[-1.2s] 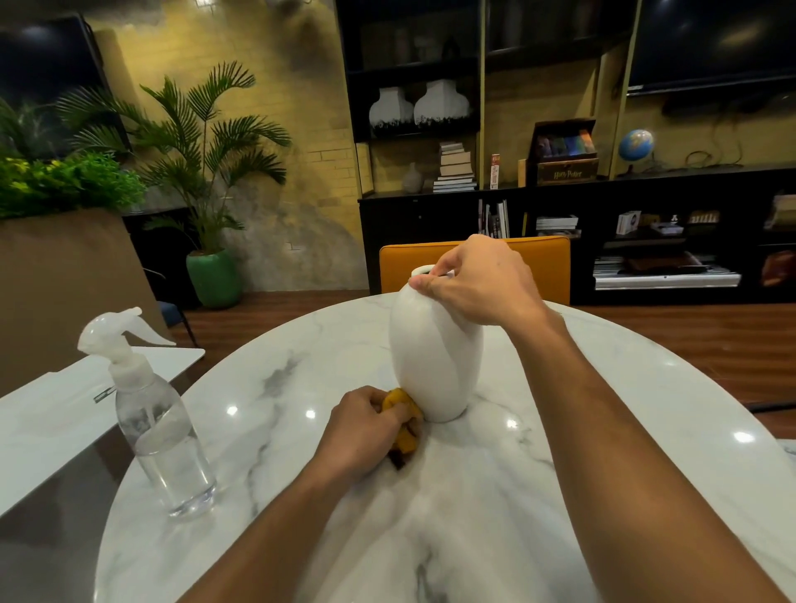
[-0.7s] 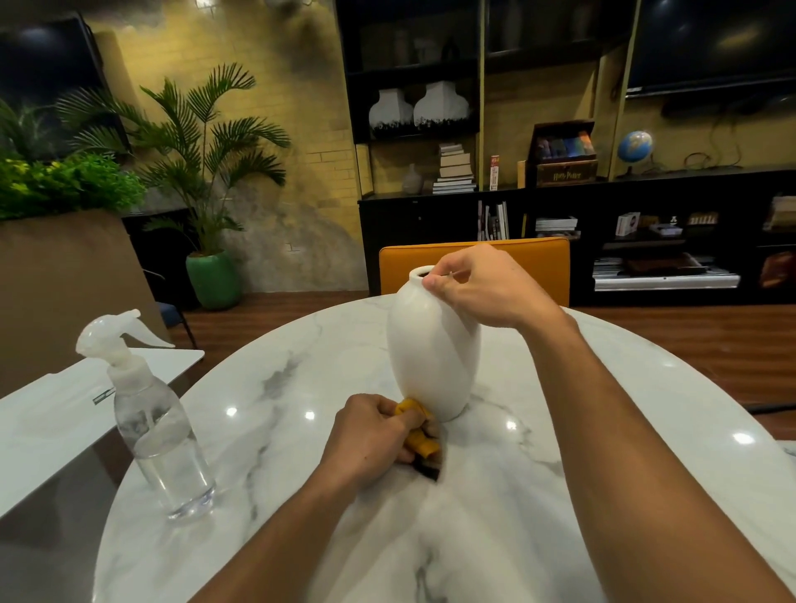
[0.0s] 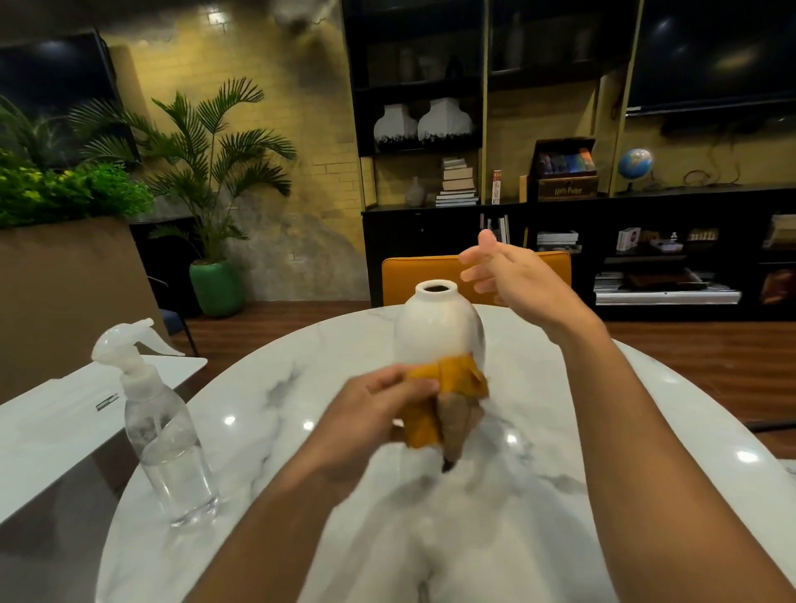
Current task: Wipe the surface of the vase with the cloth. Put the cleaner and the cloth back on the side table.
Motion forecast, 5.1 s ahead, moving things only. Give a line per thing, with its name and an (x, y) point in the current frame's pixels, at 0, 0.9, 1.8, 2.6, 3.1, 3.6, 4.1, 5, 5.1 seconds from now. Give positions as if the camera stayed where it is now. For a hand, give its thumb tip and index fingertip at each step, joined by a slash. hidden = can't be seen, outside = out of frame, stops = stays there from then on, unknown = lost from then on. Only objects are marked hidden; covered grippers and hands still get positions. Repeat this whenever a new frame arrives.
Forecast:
yellow and brown patterned cloth: (444, 404) (478, 315) (412, 296) (321, 228) (303, 291) (257, 293) (151, 294) (70, 350) (70, 354)
clear spray bottle: (162, 433) (162, 433) (162, 433) (162, 433) (162, 433) (176, 433) (92, 377) (74, 344) (81, 346)
left hand: (434, 383)/(447, 382) (454, 346)/(484, 312) (408, 272)/(412, 266) (269, 216)/(308, 247) (153, 361)/(164, 361) (199, 414)/(174, 389) (92, 342)/(89, 354) (75, 333)/(73, 337) (81, 333)/(77, 339)
right hand: (479, 234)/(459, 256) (452, 362)/(446, 291) (453, 329)/(452, 238) (346, 170)/(332, 226) (310, 263)/(297, 288) (254, 280)/(260, 282) (153, 279)/(172, 270) (72, 346)/(83, 335) (73, 352)/(82, 339)

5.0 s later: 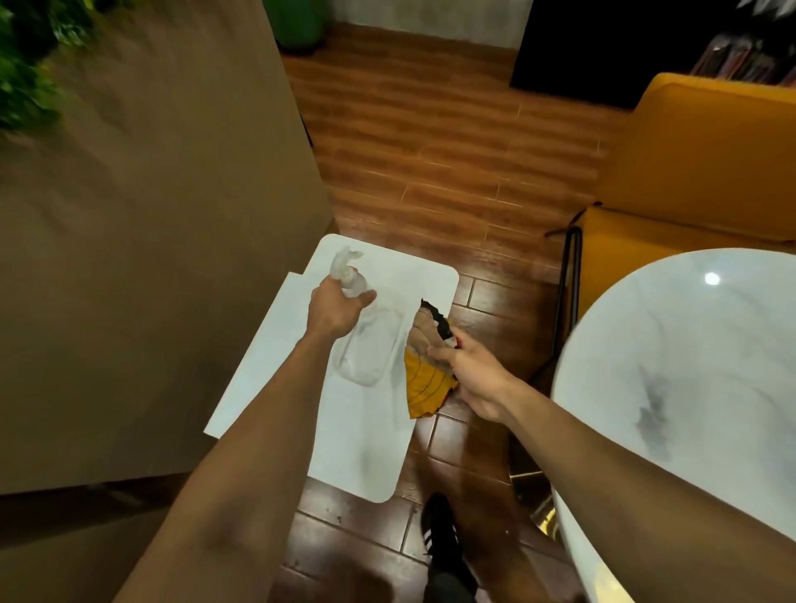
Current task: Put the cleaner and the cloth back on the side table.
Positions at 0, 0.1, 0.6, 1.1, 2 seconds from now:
yellow and brown patterned cloth: (427, 362) (423, 361) (398, 353) (371, 338) (370, 331)
clear spray bottle: (352, 281) (355, 279) (364, 273) stops
left hand: (375, 292)/(356, 280) (377, 288)/(356, 278) (381, 287)/(352, 256) (363, 345)/(347, 320) (359, 355)/(356, 338)
right hand: (427, 357)/(422, 331) (424, 358)/(419, 333) (401, 331)/(394, 322) (386, 311)/(367, 320) (381, 352)/(373, 331)

